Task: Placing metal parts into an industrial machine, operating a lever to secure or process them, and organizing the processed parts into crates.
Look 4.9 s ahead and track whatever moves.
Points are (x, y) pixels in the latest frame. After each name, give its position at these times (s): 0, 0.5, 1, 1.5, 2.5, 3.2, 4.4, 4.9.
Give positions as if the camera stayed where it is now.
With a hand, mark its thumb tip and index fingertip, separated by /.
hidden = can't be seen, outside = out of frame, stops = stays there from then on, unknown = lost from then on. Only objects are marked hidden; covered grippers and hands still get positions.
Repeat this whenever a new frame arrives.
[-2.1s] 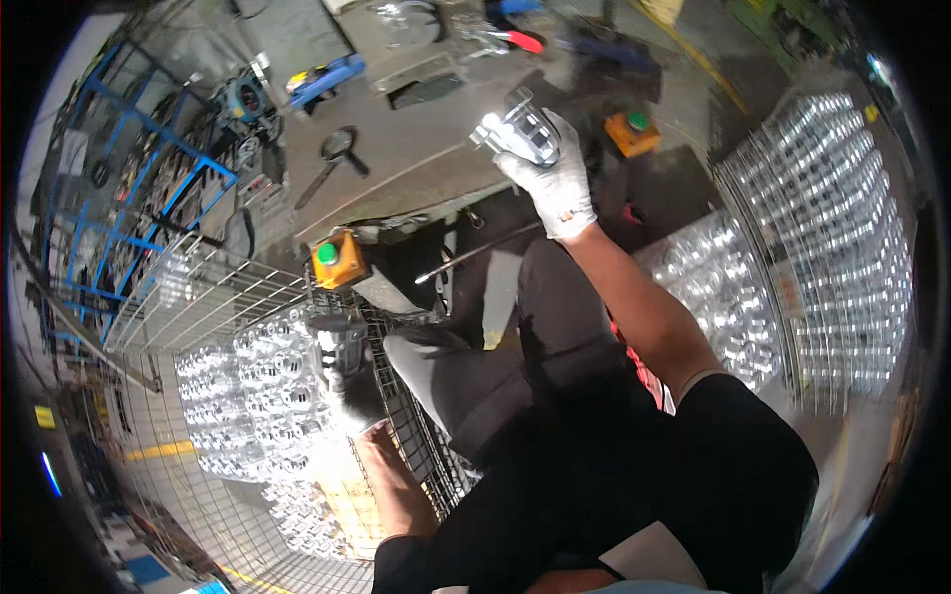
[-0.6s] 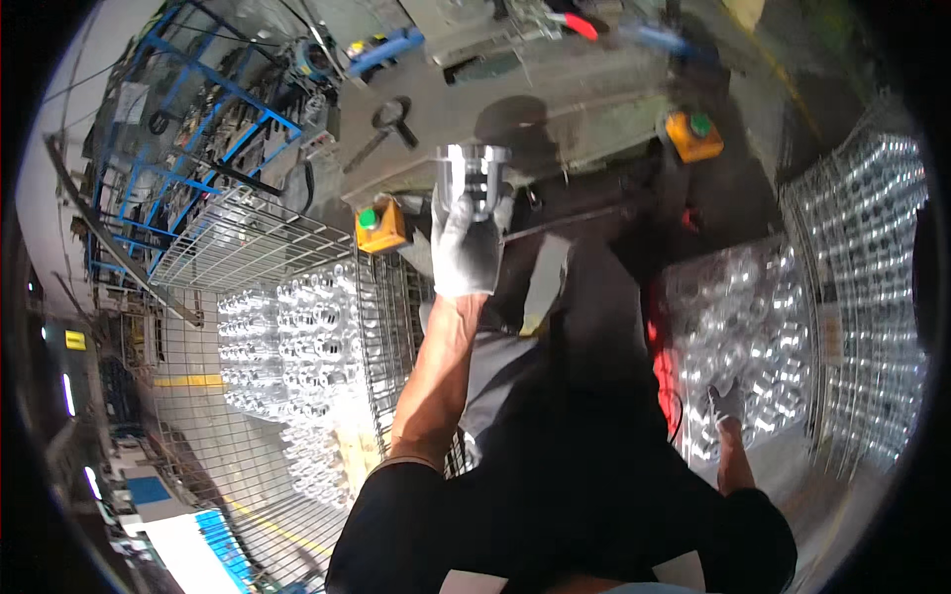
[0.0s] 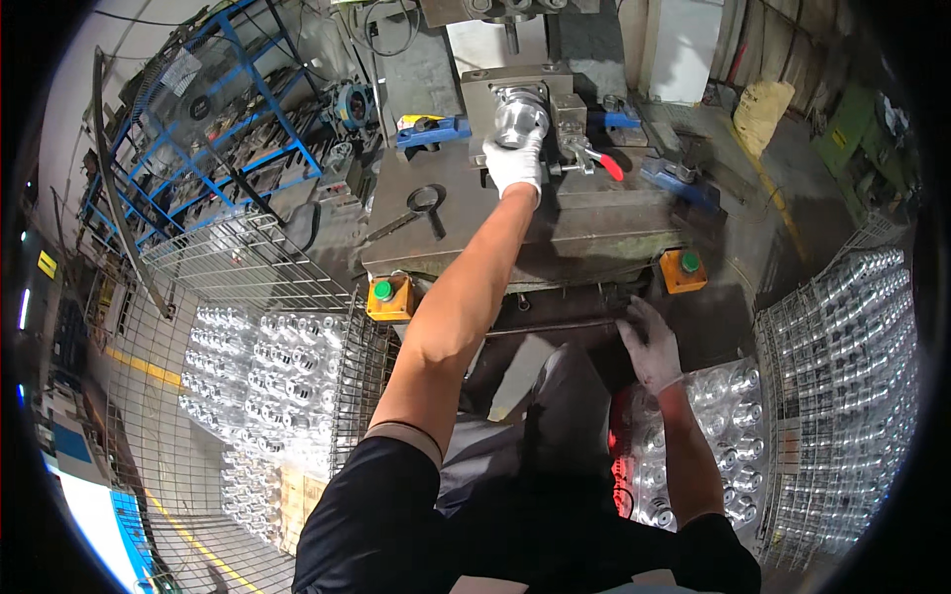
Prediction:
shiny metal cup-shaped housing: (520, 117) (521, 115) (517, 112) (538, 112) (512, 118) (512, 118) (512, 118) (543, 99)
left hand: (543, 133)/(495, 131) (538, 118)/(522, 132) (527, 113)/(514, 128) (513, 105)/(527, 126) (446, 279)/(406, 251) (416, 321)/(369, 308) (397, 333)/(371, 317) (365, 421)/(355, 414)
right hand: (625, 325)/(638, 302) (618, 227)/(635, 200) (620, 214)/(639, 188) (605, 187)/(625, 163) (673, 252)/(689, 225) (633, 274)/(654, 255) (563, 200)/(584, 178) (553, 85)/(549, 79)

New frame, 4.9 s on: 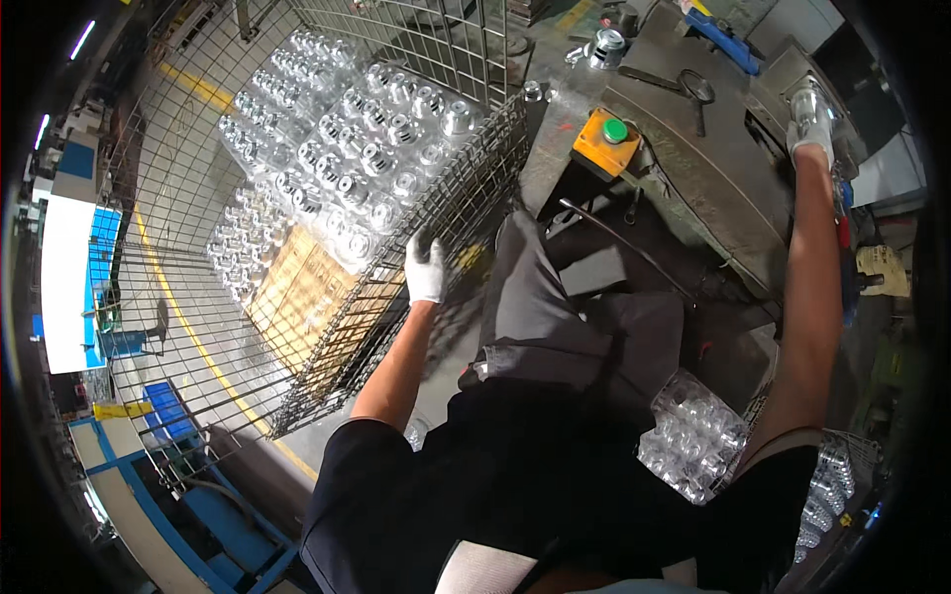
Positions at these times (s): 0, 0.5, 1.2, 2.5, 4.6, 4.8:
shiny metal cup-shaped housing: (808, 108) (791, 166) (779, 163) (690, 496) hidden hidden
shiny metal cup-shaped housing: hidden hidden (339, 193) (648, 296) (806, 119) (817, 117)
red-handled clamp lever: (844, 233) (844, 233) (844, 233) (844, 233) (847, 215) (856, 210)
left hand: (443, 236)/(435, 221) (359, 196)/(345, 185) (347, 173)/(340, 177) (620, 264)/(629, 265) (801, 112)/(793, 131) (796, 150)/(777, 133)
right hand: (820, 108)/(817, 98) (768, 164)/(781, 166) (753, 177)/(794, 190) (676, 488)/(685, 497) (857, 189)/(843, 186) (848, 195)/(843, 204)

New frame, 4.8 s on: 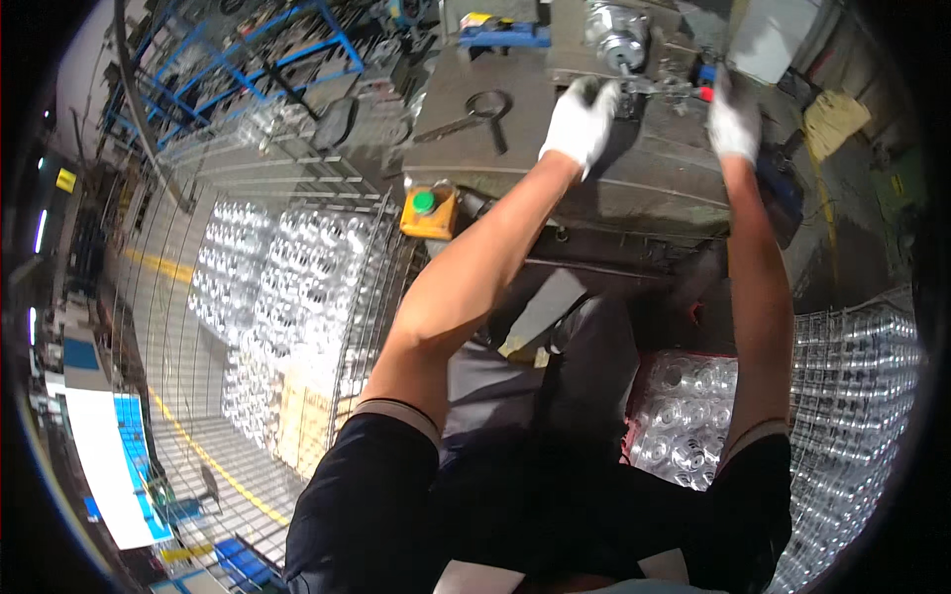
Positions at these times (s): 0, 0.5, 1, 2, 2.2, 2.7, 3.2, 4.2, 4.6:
shiny metal cup-shaped housing: (617, 37) (617, 37) (617, 37) (617, 37) (617, 37) (595, 52) (626, 183) (736, 431) (755, 400)
shiny metal cup-shaped housing: hidden hidden hidden (308, 304) (308, 302) (312, 338) (351, 314) (532, 307) (553, 299)
red-handled clamp lever: (707, 94) (695, 97) (695, 97) (712, 129) (706, 127) (706, 127) (706, 127) (706, 127) hidden
left hand: (602, 91)/(586, 88) (465, 253)/(436, 204) (412, 261)/(387, 237) (319, 298)/(297, 296) (318, 297)/(298, 299) (310, 341)/(298, 336) (330, 332)/(341, 307) (497, 307)/(519, 289) (536, 316)/(544, 278)
right hand: (707, 81)/(715, 94) (724, 245)/(745, 227) (732, 274)/(760, 251) (722, 134)/(745, 156) (605, 118)/(653, 95) (583, 59)/(614, 64) (593, 192)/(661, 169) (729, 426)/(748, 437) (749, 429)/(766, 420)

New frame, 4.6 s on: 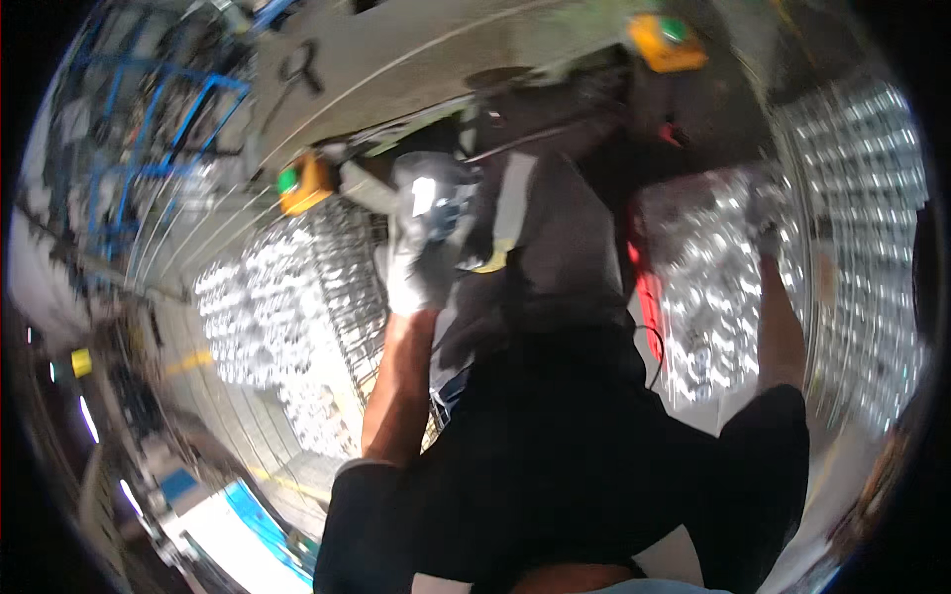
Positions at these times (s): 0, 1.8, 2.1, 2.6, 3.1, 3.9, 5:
shiny metal cup-shaped housing: (434, 195) outside outside stops
left hand: (420, 223)/(426, 177) outside outside (340, 187)/(288, 167) (343, 226)/(296, 221) (353, 308)/(341, 308) (306, 228)/(281, 229)
right hand: (770, 238)/(784, 224) outside outside (635, 46)/(650, 15) (616, 59)/(642, 21) outside outside

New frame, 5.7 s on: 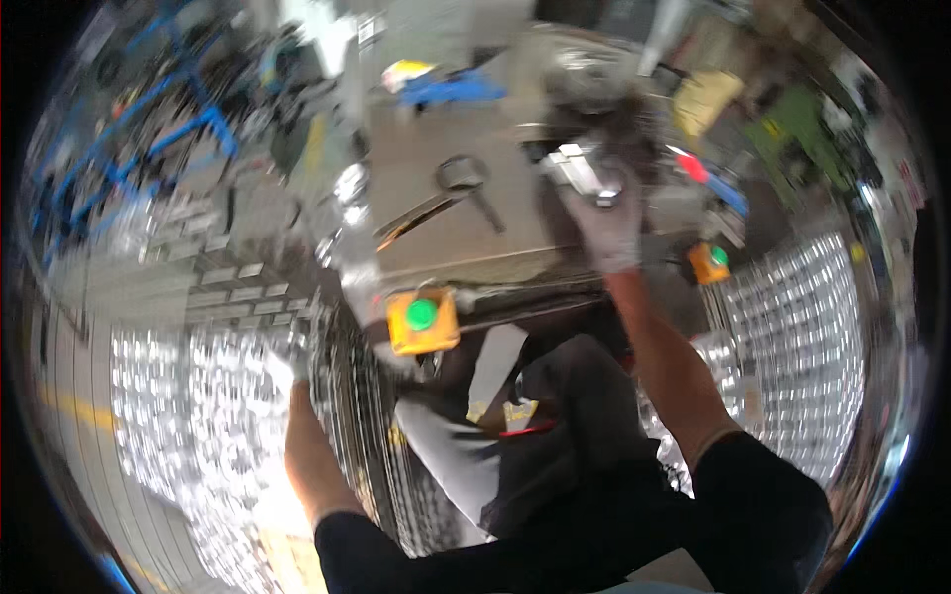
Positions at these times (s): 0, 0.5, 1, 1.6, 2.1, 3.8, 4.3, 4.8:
shiny metal cup-shaped housing: (584, 172) (614, 166) (619, 188) (699, 278) (672, 315) (670, 446) (666, 432) hidden
shiny metal cup-shaped housing: hidden (283, 331) (324, 430) (585, 413) (672, 391) (638, 363) (633, 301) (600, 91)
left hand: (314, 324)/(288, 322) (296, 322)/(269, 320) (290, 449)/(296, 416) (522, 403)/(527, 369) (644, 385)/(668, 317) (583, 347)/(587, 331) (587, 292)/(582, 260) (581, 86)/(572, 96)
right hand: (592, 189)/(631, 161) (604, 185)/(642, 161) (592, 209)/(635, 171) (671, 292)/(702, 267) (645, 340)/(682, 287) (654, 453)/(665, 440) (657, 432)/(668, 419) (681, 331)/(689, 302)

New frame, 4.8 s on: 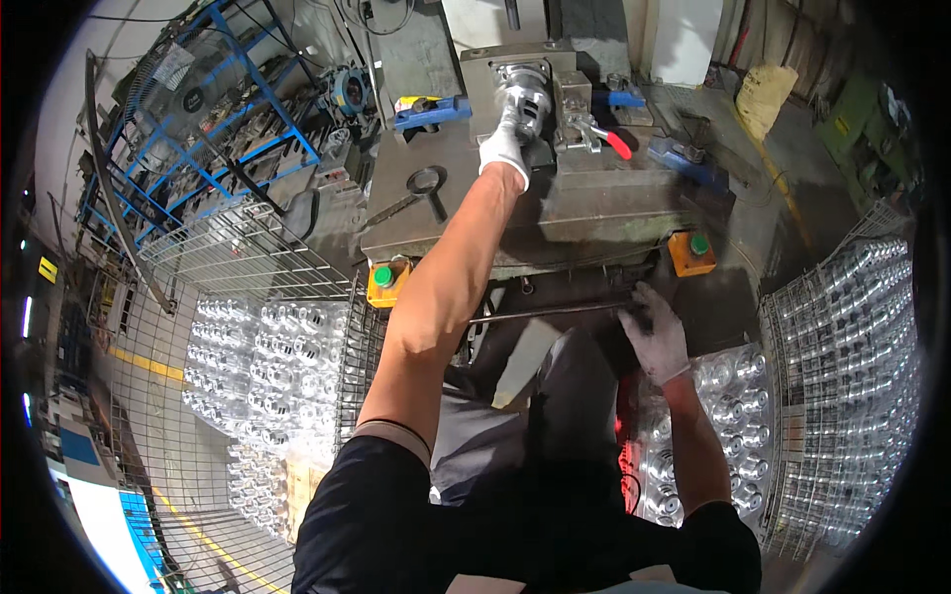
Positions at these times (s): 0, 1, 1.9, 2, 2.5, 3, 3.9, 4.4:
shiny metal cup-shaped housing: (523, 104) (532, 93) (532, 93) (532, 93) (532, 93) (532, 93) (538, 86) (515, 152)
red-handled clamp lever: (617, 144) (627, 124) (625, 119) (625, 119) (625, 119) (626, 122) (624, 146) (624, 146)
left hand: (509, 104)/(517, 113) (524, 117)/(515, 124) (423, 319)/(389, 291) (414, 340)/(382, 319) (383, 393)/(358, 390) (381, 401)/(362, 401) (321, 341)/(296, 335) (305, 343)/(286, 343)
right hand: (627, 316)/(642, 288) (633, 101)/(640, 97) (658, 260)/(683, 233) (639, 257)/(662, 226) unknown

